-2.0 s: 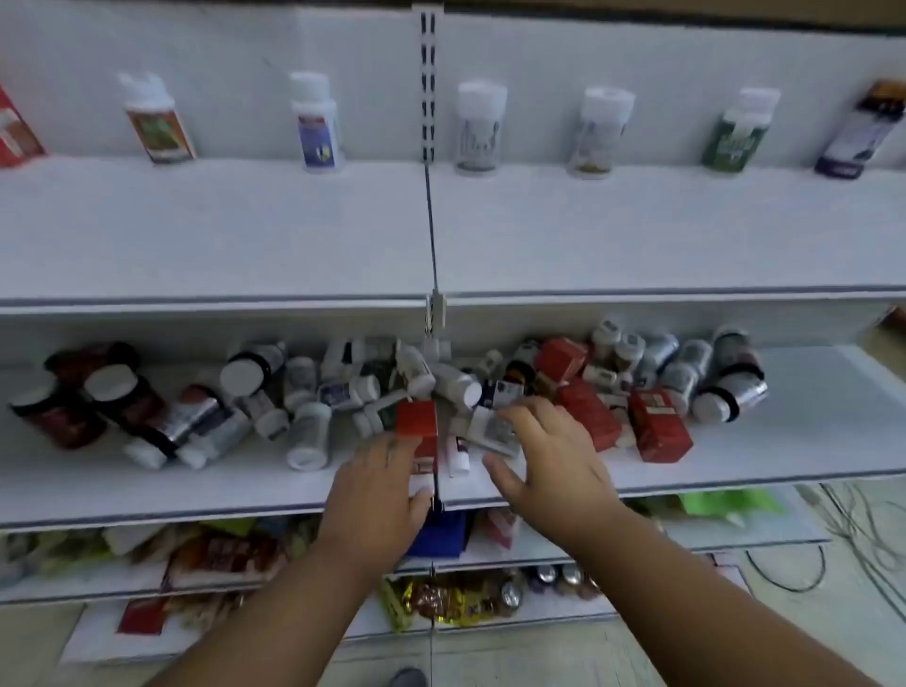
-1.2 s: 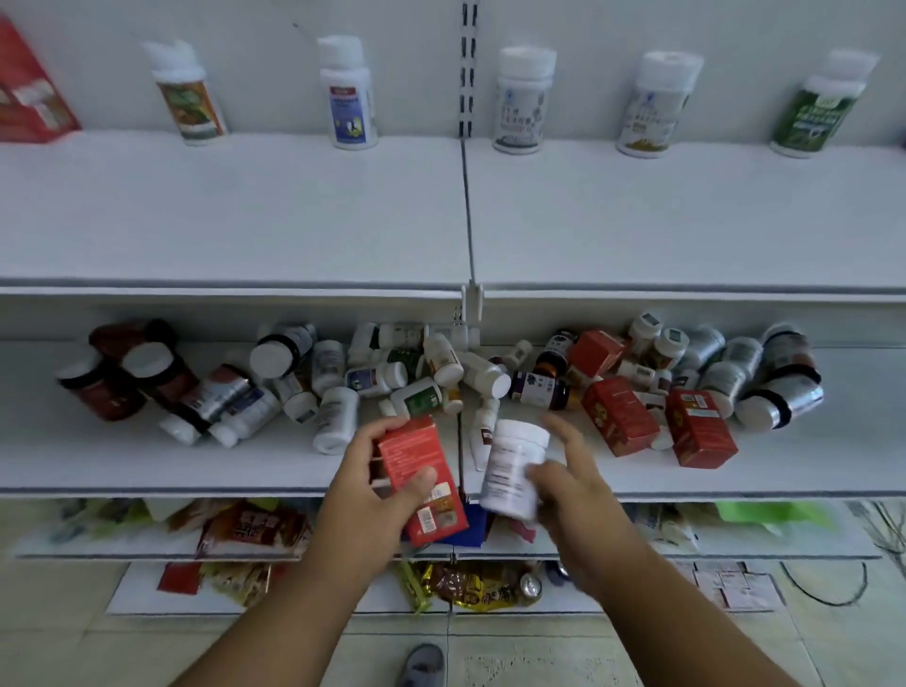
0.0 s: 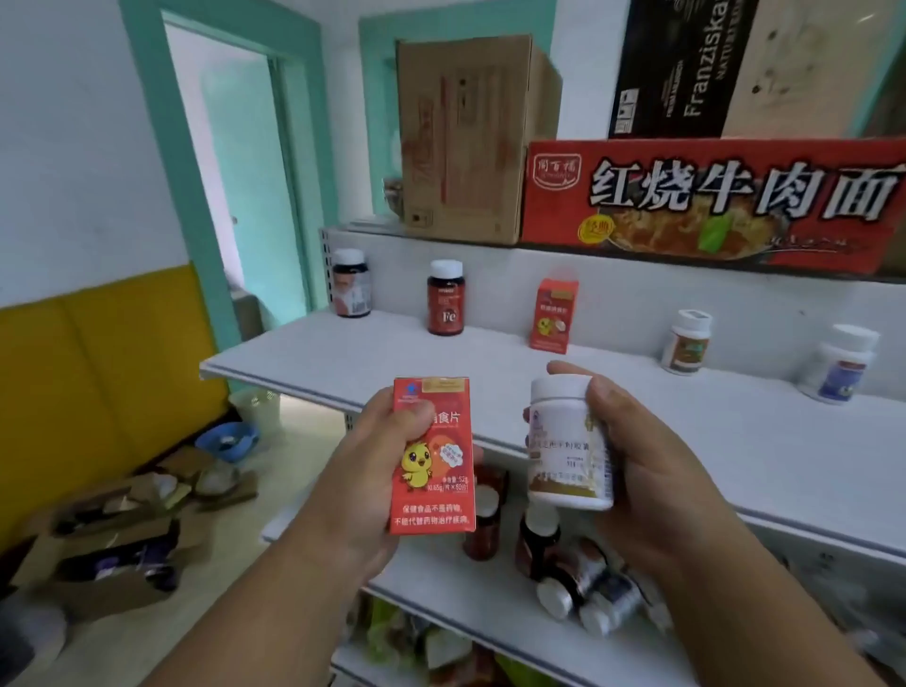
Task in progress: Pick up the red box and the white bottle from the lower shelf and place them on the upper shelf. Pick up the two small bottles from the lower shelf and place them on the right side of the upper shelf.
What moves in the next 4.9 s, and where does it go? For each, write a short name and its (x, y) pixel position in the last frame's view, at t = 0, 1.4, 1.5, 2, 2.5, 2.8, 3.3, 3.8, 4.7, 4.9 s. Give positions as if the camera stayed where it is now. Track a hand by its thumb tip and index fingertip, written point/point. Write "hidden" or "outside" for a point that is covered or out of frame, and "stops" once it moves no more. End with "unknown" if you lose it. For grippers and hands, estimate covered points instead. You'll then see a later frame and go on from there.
red box with yellow chick: (432, 455) (525, 334) (525, 334) (527, 341) stops
white bottle with gold-trimmed label: (569, 442) (576, 329) (580, 333) (637, 375) outside outside outside outside outside outside
left hand: (438, 410)/(441, 394) (528, 333)/(522, 293) (523, 340)/(505, 299) (617, 394)/(604, 355) outside outside outside outside outside outside
right hand: (585, 379)/(543, 371) (587, 294)/(590, 296) (593, 301)/(595, 300) (652, 332)/(654, 340) outside outside outside outside outside outside

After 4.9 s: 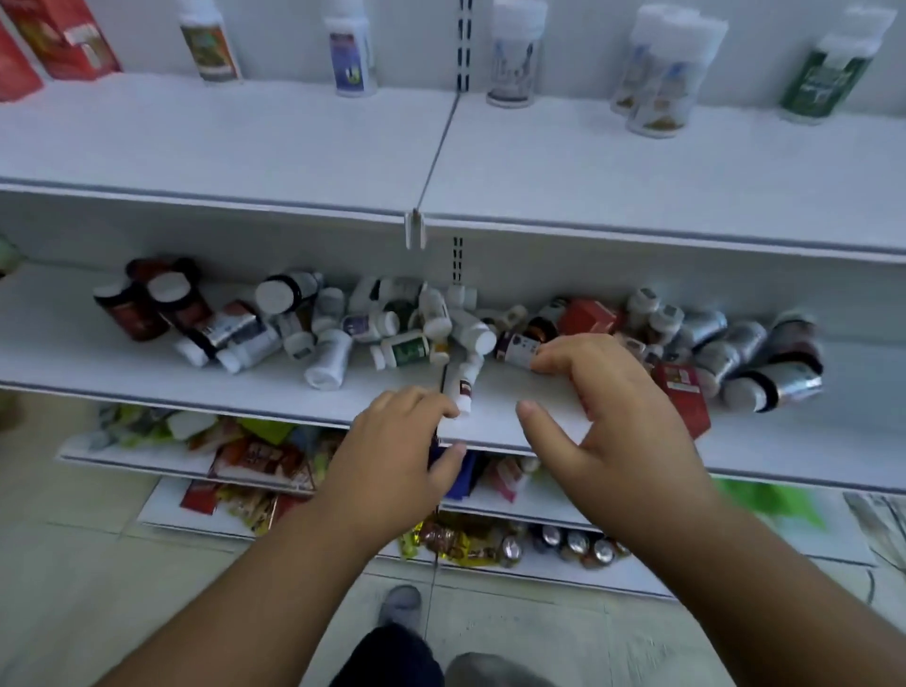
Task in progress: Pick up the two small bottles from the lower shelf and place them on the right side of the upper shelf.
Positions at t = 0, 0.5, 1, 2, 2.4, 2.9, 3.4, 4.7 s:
small white bottle with maroon label: (463, 394) (465, 398) (402, 391) (668, 483) outside outside outside outside
small white bottle with yellow label: (471, 367) (471, 367) (465, 358) (892, 576) outside outside outside hidden
left hand: (465, 440)/(460, 407) (476, 409)/(471, 377) (395, 391)/(404, 379) (748, 490)/(738, 459) outside outside outside outside
right hand: (521, 402)/(525, 366) (483, 380)/(491, 360) (450, 385)/(453, 363) (893, 514)/(869, 517) unknown

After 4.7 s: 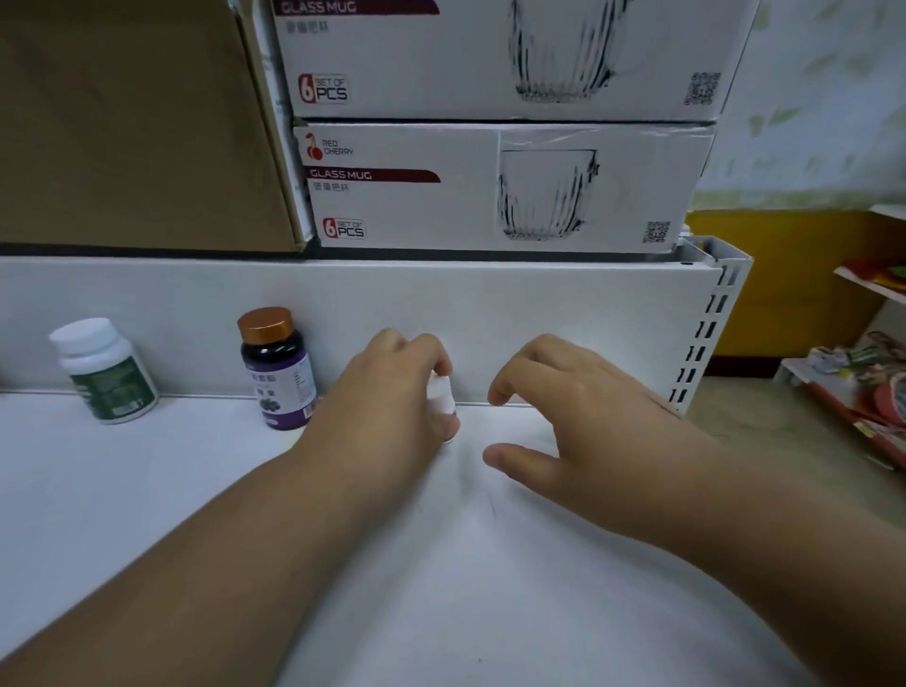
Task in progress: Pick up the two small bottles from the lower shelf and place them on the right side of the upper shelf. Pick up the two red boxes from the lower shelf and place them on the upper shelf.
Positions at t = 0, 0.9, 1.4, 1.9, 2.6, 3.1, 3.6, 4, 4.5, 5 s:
left hand: (464, 409)/(456, 365) outside outside outside outside outside outside outside unknown

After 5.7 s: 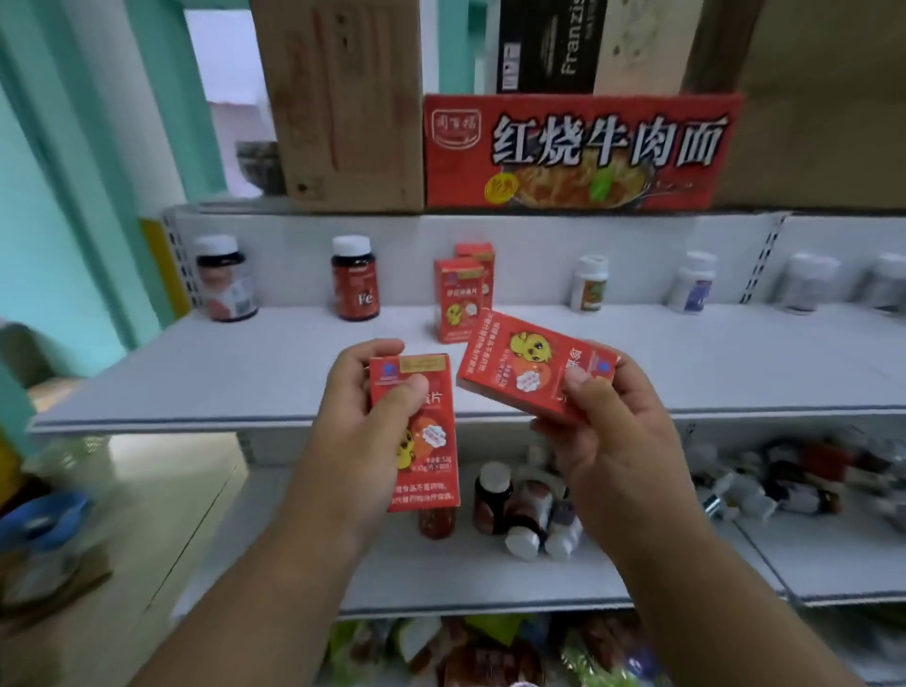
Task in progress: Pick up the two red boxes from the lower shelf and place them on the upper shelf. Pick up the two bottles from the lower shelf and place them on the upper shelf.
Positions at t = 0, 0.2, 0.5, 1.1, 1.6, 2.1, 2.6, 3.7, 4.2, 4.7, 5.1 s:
red box with yellow chick: (415, 432) (457, 356) (457, 313) stops
red box with yellow chick: (537, 368) (557, 310) (540, 282) (507, 304) (508, 295) stops
dark bottle with pink and white label: (528, 517) (528, 517) (528, 517) (528, 517) (528, 517) (528, 517) (529, 514) (575, 398) (322, 341) (134, 283) (176, 271)
white bottle with blue label: (563, 530) (563, 530) (563, 530) (563, 530) (563, 530) (563, 530) (569, 526) (664, 357) (424, 314) (239, 283) (242, 277)
left hand: (414, 372)/(411, 348) (464, 299)/(458, 278) (475, 278)/(456, 243) (464, 323)/(443, 279) (416, 563)/(408, 530) (533, 550)/(519, 522) (537, 540)/(508, 509) (585, 331)/(559, 323) (322, 284)/(338, 288) (154, 238)/(175, 236) (203, 255)/(190, 219)
right hand: (559, 370)/(561, 348) (584, 282)/(589, 256) (531, 265)/(542, 221) (508, 313)/(511, 265) (512, 527)/(520, 483) (577, 526)/(574, 496) (564, 551)/(566, 525) (663, 289)/(644, 299) (399, 260)/(392, 265) (213, 238)/(217, 233) (223, 244)/(234, 227)

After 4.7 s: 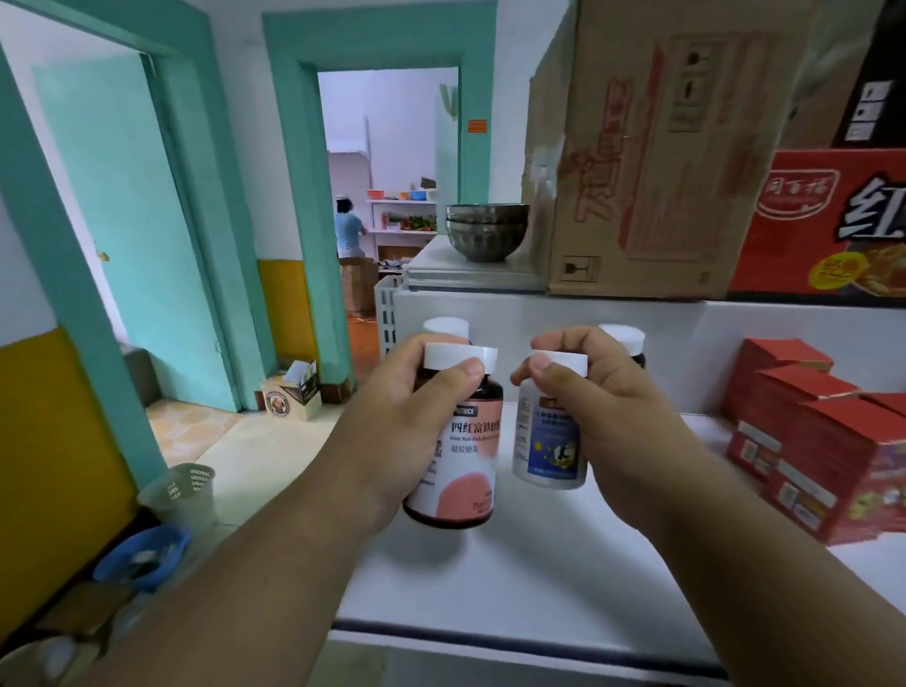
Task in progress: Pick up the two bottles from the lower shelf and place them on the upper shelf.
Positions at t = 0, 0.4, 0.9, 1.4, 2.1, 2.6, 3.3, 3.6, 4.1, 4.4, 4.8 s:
dark bottle with pink and white label: (456, 436) (444, 390) (449, 407) stops
white bottle with blue label: (552, 421) (519, 396) (578, 417) outside outside outside outside stops
left hand: (481, 368)/(479, 354) (460, 360)/(444, 311) (599, 471)/(562, 405) outside outside outside outside outside outside outside outside
right hand: (530, 359)/(532, 350) (502, 352)/(514, 329) (582, 374)/(577, 347) outside outside outside outside outside outside outside outside

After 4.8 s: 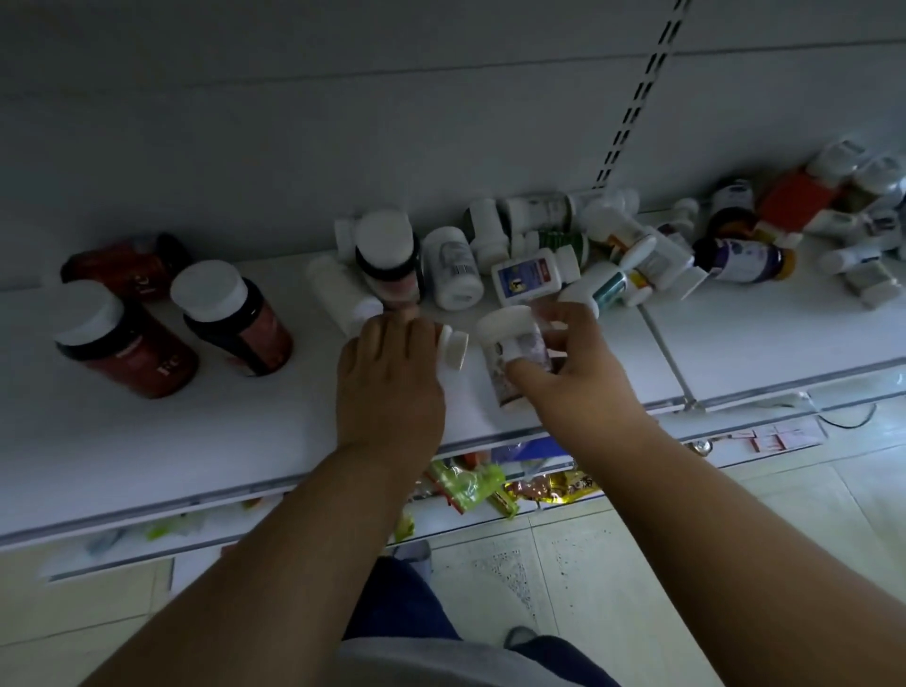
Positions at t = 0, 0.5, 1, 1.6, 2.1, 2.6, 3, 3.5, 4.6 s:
white bottle with orange and green label: (440, 346) (445, 413) hidden hidden outside outside stops
white bottle with grey-trimmed label: (512, 353) (581, 428) hidden hidden hidden hidden hidden hidden hidden
left hand: (418, 372)/(422, 338) (479, 432)/(423, 398) unknown
right hand: (506, 356)/(533, 311) (593, 415)/(564, 362) unknown

